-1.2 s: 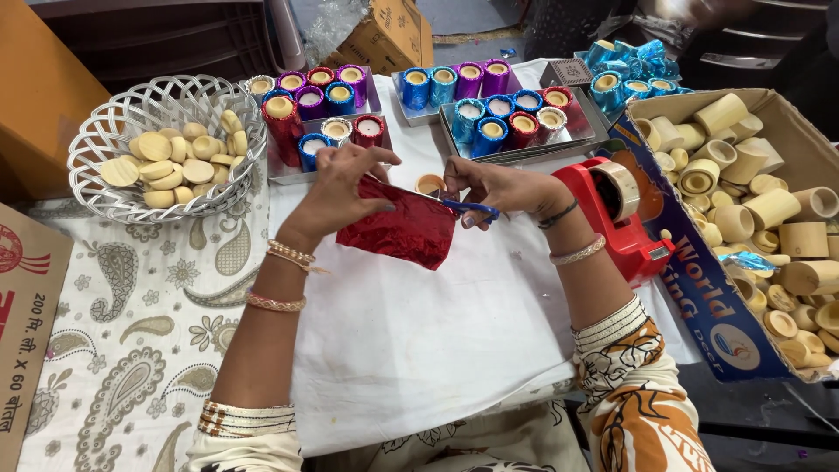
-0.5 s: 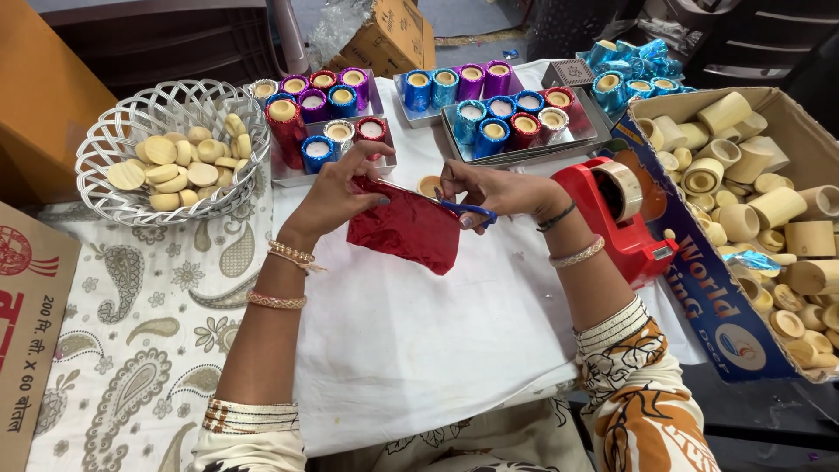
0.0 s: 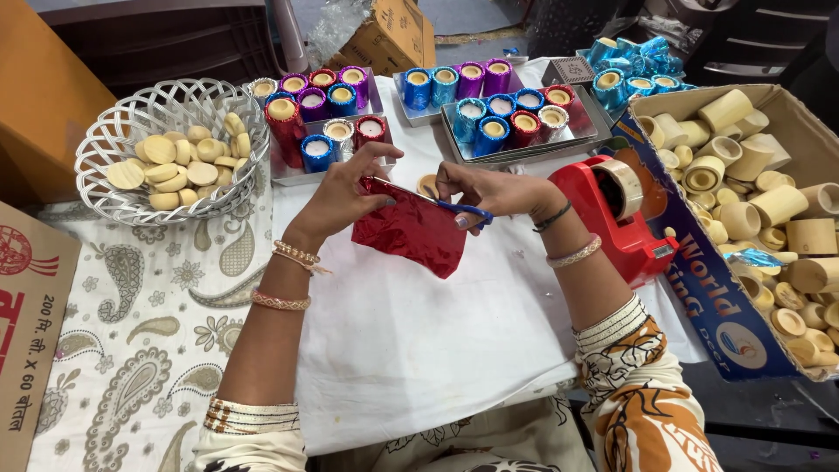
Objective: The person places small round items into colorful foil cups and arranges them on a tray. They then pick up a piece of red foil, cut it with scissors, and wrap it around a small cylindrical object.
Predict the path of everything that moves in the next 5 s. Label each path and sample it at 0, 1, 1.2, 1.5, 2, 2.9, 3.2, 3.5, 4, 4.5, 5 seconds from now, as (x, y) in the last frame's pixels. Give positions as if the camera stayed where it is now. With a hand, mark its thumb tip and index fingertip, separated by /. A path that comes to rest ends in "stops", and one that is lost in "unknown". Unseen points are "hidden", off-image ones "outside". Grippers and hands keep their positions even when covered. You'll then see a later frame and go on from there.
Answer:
blue-handled scissors: (450, 206) (445, 205) (445, 203) (441, 203) (438, 203) (438, 208) (437, 211) stops
red and silver foil sheet: (410, 228) (410, 227) (413, 226) (415, 228) (407, 231) (430, 243) stops
left hand: (394, 203)/(400, 155) (391, 197)/(378, 131) (393, 197)/(379, 131) (399, 198)/(384, 134) (404, 203)/(395, 137) (407, 213)/(392, 129) stops
right hand: (453, 227)/(444, 192) (452, 228)/(444, 194) (450, 227)/(443, 192) (449, 227)/(443, 195) (444, 222)/(444, 194) (444, 235)/(441, 197) (445, 239)/(441, 200) stops

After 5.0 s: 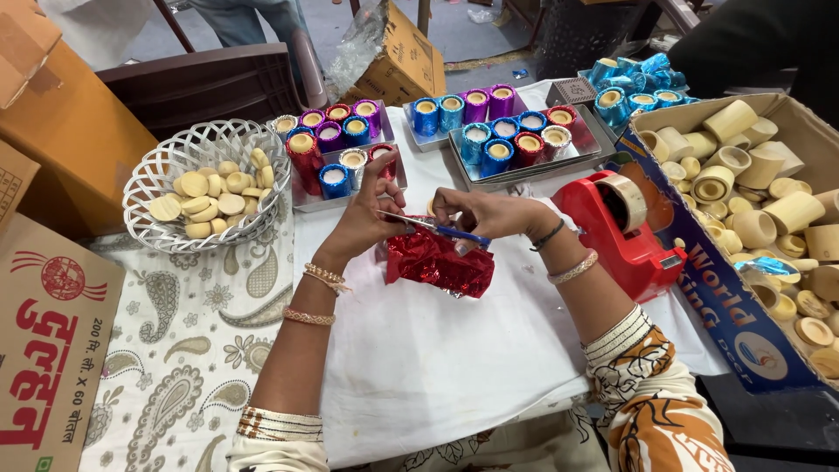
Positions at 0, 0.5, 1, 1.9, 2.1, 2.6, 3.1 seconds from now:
blue-handled scissors: (440, 229) (542, 223) (560, 267) stops
red and silver foil sheet: (438, 262) (413, 237) (399, 235) (381, 261) (378, 252) (373, 247) (371, 245)
red and silver foil piece: hidden hidden hidden (363, 222) (343, 206) (276, 243) (276, 262)
left hand: (409, 233)/(397, 153) (387, 218)/(387, 183) (368, 225)/(371, 209) (336, 198)/(332, 190) (311, 187)/(308, 178) (280, 288)/(292, 276) (297, 293)/(298, 272)
right hand: (455, 258)/(446, 222) (531, 241)/(533, 212) (578, 286)/(571, 254) (401, 202)/(417, 184) (395, 234)/(393, 209) (377, 239)/(367, 226) (370, 242)/(369, 230)

